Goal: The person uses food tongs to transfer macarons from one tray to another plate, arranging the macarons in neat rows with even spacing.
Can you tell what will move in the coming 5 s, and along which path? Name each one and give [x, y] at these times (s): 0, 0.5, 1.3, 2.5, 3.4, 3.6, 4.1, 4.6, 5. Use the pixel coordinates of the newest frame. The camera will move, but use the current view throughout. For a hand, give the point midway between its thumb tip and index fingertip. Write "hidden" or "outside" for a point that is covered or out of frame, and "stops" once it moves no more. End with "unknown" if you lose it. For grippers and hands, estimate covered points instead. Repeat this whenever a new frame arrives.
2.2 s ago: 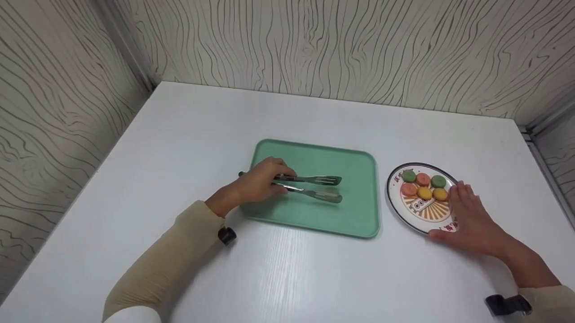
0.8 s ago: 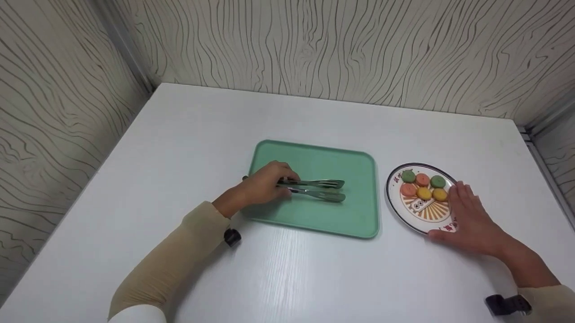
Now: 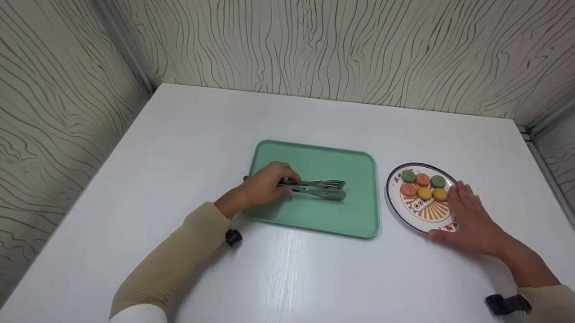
metal food tongs: [296, 187] [297, 186] [305, 178] [338, 174] [363, 181] [367, 183] [375, 190] stops
green macaron: [332, 191] [332, 191] [342, 183] [377, 181] [403, 188] [407, 190] [411, 198] [413, 203] [412, 205]
left hand: [304, 195] [305, 194] [313, 187] [343, 183] [369, 191] [373, 194] [379, 199] stops

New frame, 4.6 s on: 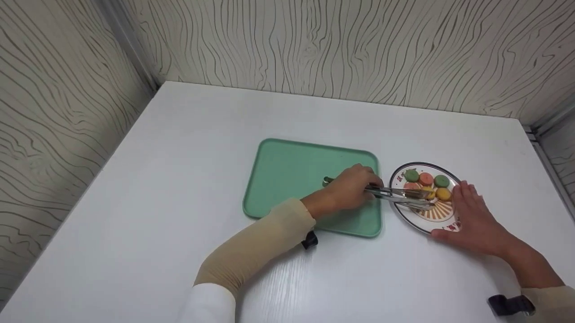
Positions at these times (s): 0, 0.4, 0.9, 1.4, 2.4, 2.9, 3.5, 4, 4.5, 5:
metal food tongs: [380, 192] [380, 193] [381, 192] [381, 187] [366, 173] [350, 167] [335, 167] [317, 168] [296, 166] [275, 165]
left hand: [384, 201] [384, 202] [386, 201] [388, 197] [373, 183] [358, 176] [343, 177] [326, 178] [305, 176] [285, 174]

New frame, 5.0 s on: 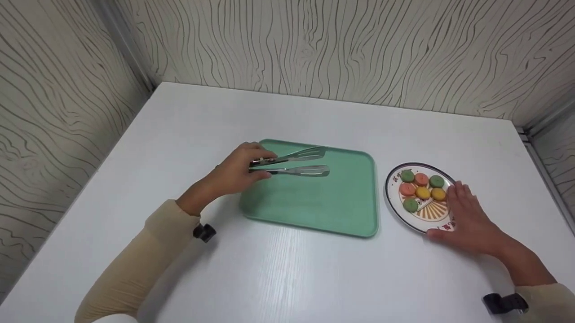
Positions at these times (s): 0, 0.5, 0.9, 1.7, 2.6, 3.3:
metal food tongs: [272, 165] [253, 165] [233, 162] [208, 158] [202, 162] [205, 167]
left hand: [282, 175] [263, 175] [244, 173] [218, 167] [214, 170] [216, 176]

